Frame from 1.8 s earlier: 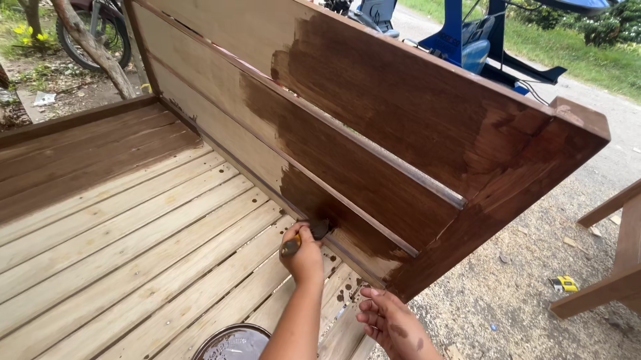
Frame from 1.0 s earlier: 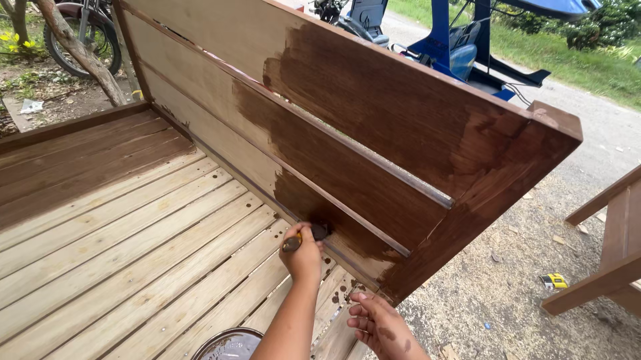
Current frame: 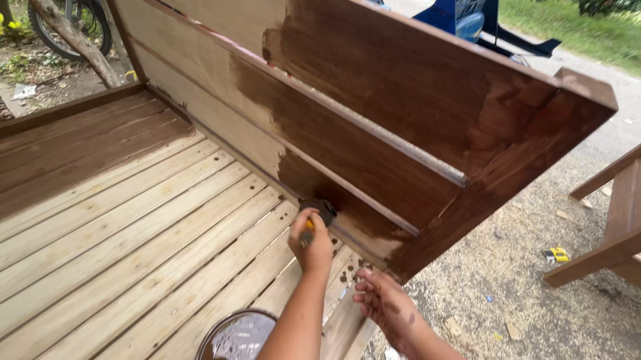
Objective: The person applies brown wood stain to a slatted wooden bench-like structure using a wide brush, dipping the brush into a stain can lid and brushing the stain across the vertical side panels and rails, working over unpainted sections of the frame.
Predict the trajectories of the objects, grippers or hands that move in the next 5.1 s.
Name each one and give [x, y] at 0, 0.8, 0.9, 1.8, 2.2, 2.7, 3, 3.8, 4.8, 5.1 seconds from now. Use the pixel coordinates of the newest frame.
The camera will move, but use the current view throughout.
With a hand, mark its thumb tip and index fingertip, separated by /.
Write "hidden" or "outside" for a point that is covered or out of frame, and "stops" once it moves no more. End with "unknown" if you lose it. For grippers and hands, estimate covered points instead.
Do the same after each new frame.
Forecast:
wide cloth-wrapped brush with yellow and gray handle: [314, 220] [305, 217] [307, 211] [309, 215] [366, 267] [238, 327] [270, 354] [263, 284] [334, 247] [353, 281]
left hand: [314, 216]/[317, 214] [306, 205]/[310, 203] [304, 203]/[307, 200] [319, 217]/[302, 199] [368, 269]/[364, 241] [225, 350]/[236, 316] outside/[273, 340] [253, 280]/[262, 275] [336, 247]/[331, 241] [352, 272]/[349, 269]
right hand: [366, 272]/[358, 278] [373, 271]/[362, 275] [374, 268]/[364, 273] [386, 266]/[375, 268] [396, 263]/[395, 260] [305, 308]/[299, 326] [306, 307]/[298, 327] [359, 301]/[348, 303] [432, 299]/[416, 299] [421, 287]/[407, 287]

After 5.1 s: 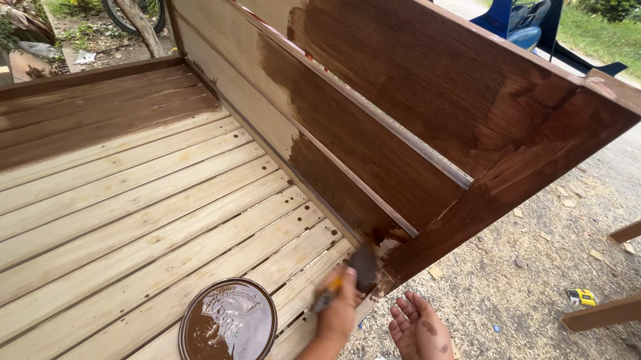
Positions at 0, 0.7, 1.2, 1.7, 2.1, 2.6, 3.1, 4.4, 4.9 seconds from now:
wide cloth-wrapped brush with yellow and gray handle: [349, 277] [362, 281] [340, 242] [358, 268] [338, 232] [305, 207] [382, 282] [353, 228] [288, 195]
left hand: [349, 267]/[347, 265] [368, 276]/[372, 261] [341, 236]/[336, 223] [362, 266]/[369, 252] [342, 232]/[332, 216] [311, 208]/[310, 188] [391, 284]/[400, 264] [359, 230]/[357, 205] [299, 191]/[295, 175]
right hand: [418, 297]/[405, 295] [425, 299]/[413, 295] [436, 304]/[422, 299] [413, 293]/[402, 286] [424, 293]/[413, 285] [419, 293]/[410, 284] [419, 290]/[408, 282] [422, 285]/[416, 279] [428, 293]/[421, 286]

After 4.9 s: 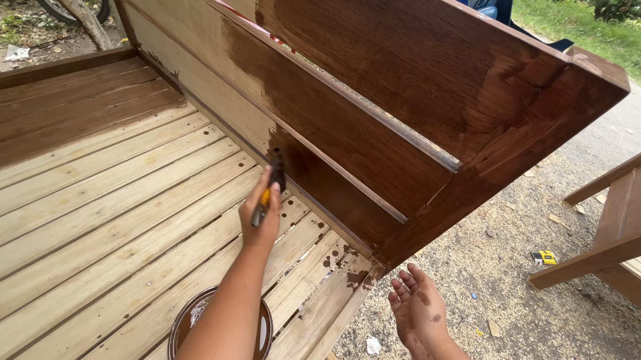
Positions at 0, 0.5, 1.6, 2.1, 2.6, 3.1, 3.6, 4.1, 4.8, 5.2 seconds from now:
wide cloth-wrapped brush with yellow and gray handle: [269, 190] [328, 230] [337, 237] [338, 238] [265, 174] [291, 203] [269, 163] [254, 239] [217, 329] [213, 326]
round stain can lid: [200, 320] [200, 320] [200, 320] [200, 320] [200, 320] [200, 320] [200, 320] [200, 320] [200, 320] [216, 349]
left hand: [280, 185]/[274, 169] [335, 232]/[322, 214] [331, 235]/[333, 224] [346, 241]/[347, 221] [267, 166]/[260, 155] [296, 196]/[305, 184] [275, 164]/[271, 142] [261, 239]/[266, 218] [222, 345]/[225, 321] [225, 337]/[225, 313]
right hand: [416, 274]/[408, 267] [422, 276]/[413, 271] [442, 296]/[428, 289] [425, 286]/[412, 279] [409, 270]/[395, 266] [376, 256]/[366, 253] [392, 264]/[383, 259] [339, 263]/[332, 267] [277, 301]/[274, 306] [270, 285]/[272, 302]

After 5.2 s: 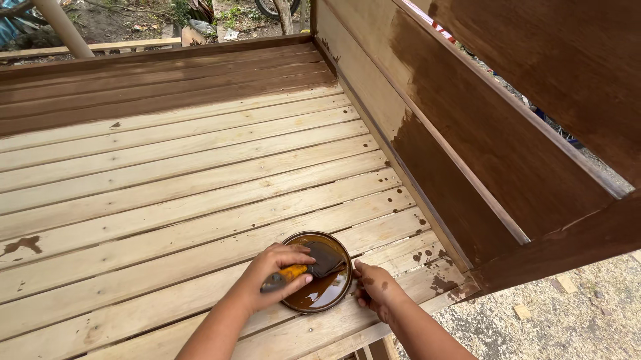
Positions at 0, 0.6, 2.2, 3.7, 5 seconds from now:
wide cloth-wrapped brush with yellow and gray handle: [306, 267] [344, 259] [328, 194] outside outside
round stain can lid: [312, 272] [347, 260] [343, 200] hidden hidden
left hand: [311, 280]/[317, 262] [347, 273]/[351, 254] [313, 200]/[320, 201] outside outside
right hand: [357, 263]/[354, 278] [387, 248]/[375, 250] [392, 199]/[388, 214] [394, 176]/[394, 186] outside

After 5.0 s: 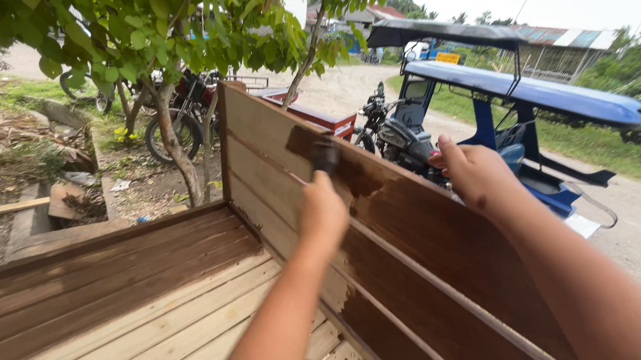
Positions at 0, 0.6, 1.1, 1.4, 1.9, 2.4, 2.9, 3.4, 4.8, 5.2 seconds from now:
wide cloth-wrapped brush with yellow and gray handle: [322, 168] [350, 193] [352, 186] [380, 199] [366, 186] [365, 185] [391, 207] [305, 252] outside outside
left hand: [330, 171]/[330, 170] [349, 212]/[338, 191] [362, 216]/[347, 187] [377, 227]/[361, 190] [374, 223]/[359, 189] [377, 231]/[359, 197] [387, 242]/[372, 204] [311, 274]/[306, 259] outside outside
right hand: [440, 135]/[433, 161] [436, 146]/[432, 166] [432, 146]/[435, 166] [431, 143]/[433, 170] [433, 142]/[433, 169] [431, 138]/[435, 170] [430, 141]/[438, 173] [379, 284]/[382, 260] outside outside

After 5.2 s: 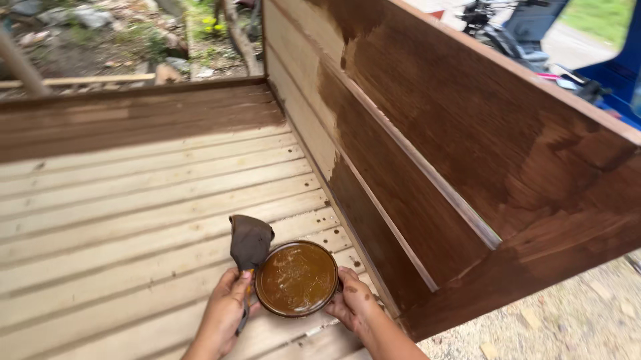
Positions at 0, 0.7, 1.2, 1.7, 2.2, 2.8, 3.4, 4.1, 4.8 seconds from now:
wide cloth-wrapped brush with yellow and gray handle: [247, 262] outside [505, 339] [545, 206] [459, 106] [363, 41] [292, 9] [229, 22] [187, 42]
round stain can lid: [296, 278] outside [519, 352] [526, 236] [454, 139] [363, 74] [283, 52] [196, 80] [140, 115]
left hand: [247, 272]/[255, 269] outside [484, 359]/[483, 334] [549, 217]/[535, 210] [467, 104]/[461, 103] [367, 42]/[363, 39] [300, 11]/[293, 13] [234, 25]/[227, 21] [191, 43]/[187, 41]
right hand: [343, 272]/[332, 272] outside [564, 357]/[535, 341] [557, 241]/[538, 234] [476, 140]/[462, 137] [381, 68]/[372, 67] [298, 38]/[289, 38] [205, 46]/[204, 48] [148, 66]/[145, 70]

